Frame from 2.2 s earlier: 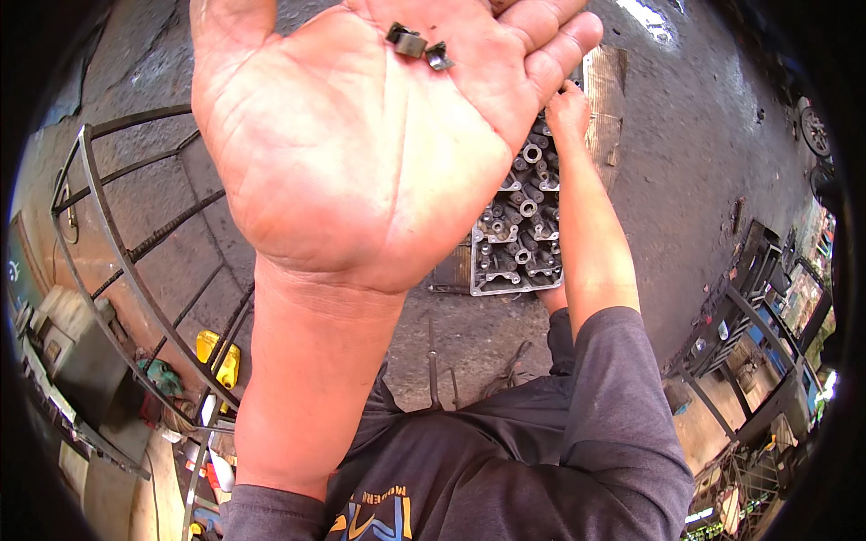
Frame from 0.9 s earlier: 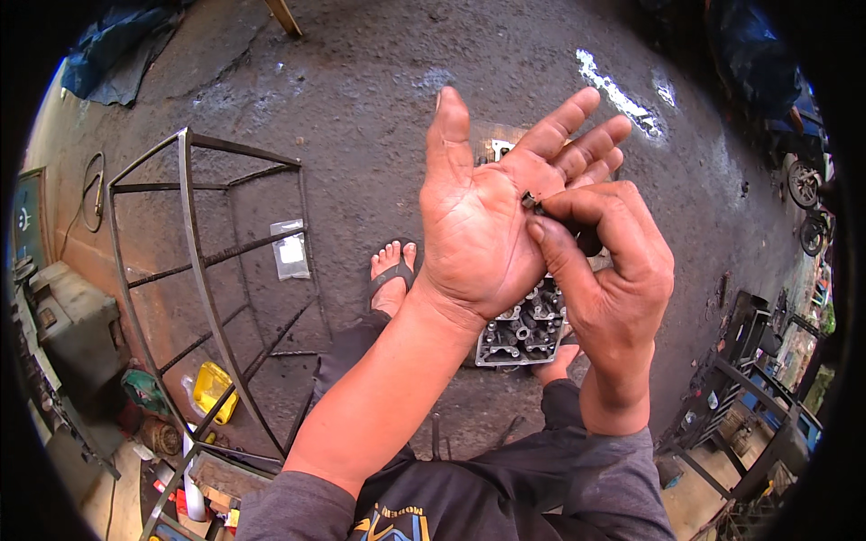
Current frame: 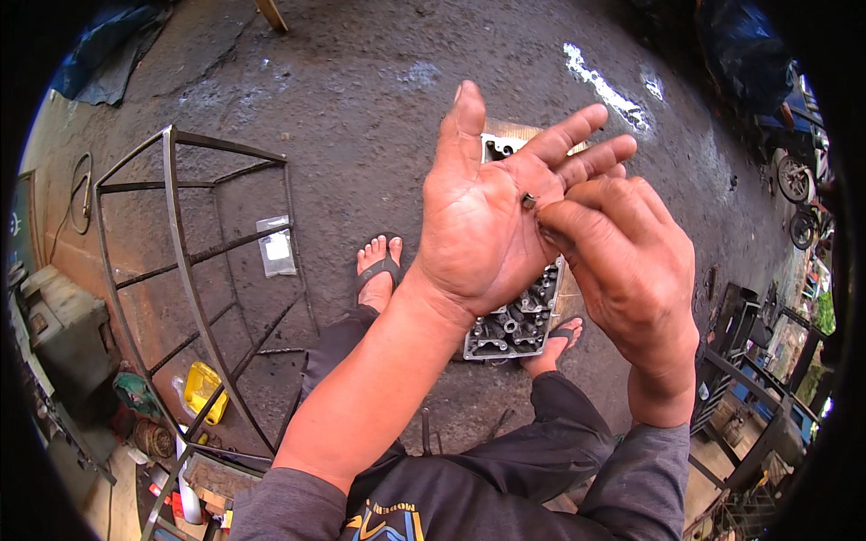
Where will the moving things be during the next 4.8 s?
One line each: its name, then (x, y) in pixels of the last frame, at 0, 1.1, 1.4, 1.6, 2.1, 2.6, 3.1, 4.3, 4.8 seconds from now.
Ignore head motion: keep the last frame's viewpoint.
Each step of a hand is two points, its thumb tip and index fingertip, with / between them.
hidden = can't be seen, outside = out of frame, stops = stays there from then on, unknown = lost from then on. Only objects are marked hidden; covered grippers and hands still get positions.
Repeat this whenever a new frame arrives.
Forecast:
small metal valve seal: (530, 203) (515, 184) (478, 171) (484, 175) (485, 179) (491, 181) (490, 181) (534, 202) (547, 209)
small metal valve seal: (525, 199) (510, 179) (472, 167) (478, 171) (478, 175) (484, 177) (483, 177) (521, 194) (534, 200)
left hand: (436, 86)/(603, 122) (431, 70)/(587, 98) (382, 74)/(549, 87) (376, 84)/(541, 94) (379, 94)/(545, 103) (381, 97)/(548, 106) (391, 89)/(560, 99) (413, 77)/(585, 95) (422, 80)/(598, 106)
right hand: (558, 239)/(554, 212) (592, 182)/(595, 162) (569, 170)/(570, 170) (546, 185)/(548, 184) (536, 181)/(540, 182) (539, 182)/(542, 178) (534, 184)/(541, 182) (567, 221)/(574, 204) (552, 225)/(562, 216)

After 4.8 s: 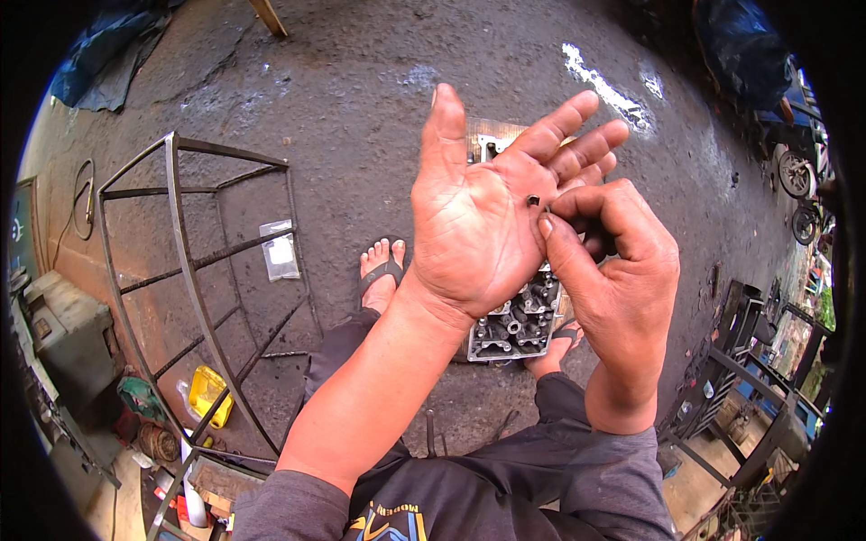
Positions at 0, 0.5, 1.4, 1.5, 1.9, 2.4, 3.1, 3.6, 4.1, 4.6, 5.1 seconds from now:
small metal valve seal: (547, 210) (534, 194) hidden hidden hidden hidden hidden hidden hidden hidden hidden
small metal valve seal: (533, 202) (525, 184) (486, 164) (488, 166) (498, 177) (518, 188) (569, 143) (533, 187) hidden hidden hidden
left hand: (420, 85)/(595, 106) (407, 76)/(586, 88) (376, 91)/(535, 90) (376, 91)/(538, 92) (376, 85)/(549, 84) (394, 87)/(569, 93) (413, 71)/(558, 78) (390, 101)/(505, 94) (408, 113)/(505, 108) (438, 115)/(518, 116) (511, 93)/(573, 119)
right hand: (552, 226)/(562, 217) (556, 200)/(555, 186) (525, 180)/(525, 178) (523, 179)/(524, 177) (526, 175)/(527, 174) (541, 219)/(550, 208) (577, 163)/(577, 153) (525, 183)/(526, 182) (521, 180)/(522, 180) (521, 187)/(523, 184) (609, 253)/(614, 244)

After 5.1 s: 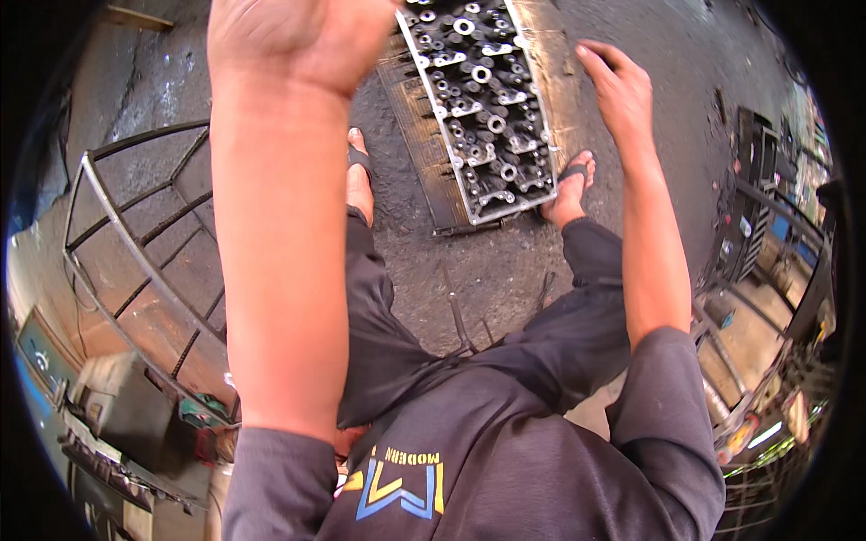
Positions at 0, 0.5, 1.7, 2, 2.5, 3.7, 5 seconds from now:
red rag: (352, 438) (352, 438) (443, 505) (428, 423) (455, 437) (456, 200) (540, 161)
left hand: outside (494, 341)/(518, 297) (417, 466)/(402, 455) (400, 379)/(408, 363) (445, 388)/(447, 361) (452, 141)/(439, 152) (540, 144)/(531, 127)
right hand: (575, 52)/(579, 45) (535, 311)/(521, 302) (516, 459)/(466, 432) (552, 435)/(536, 417) (603, 382)/(605, 368) (557, 292)/(554, 295) (525, 170)/(519, 170)

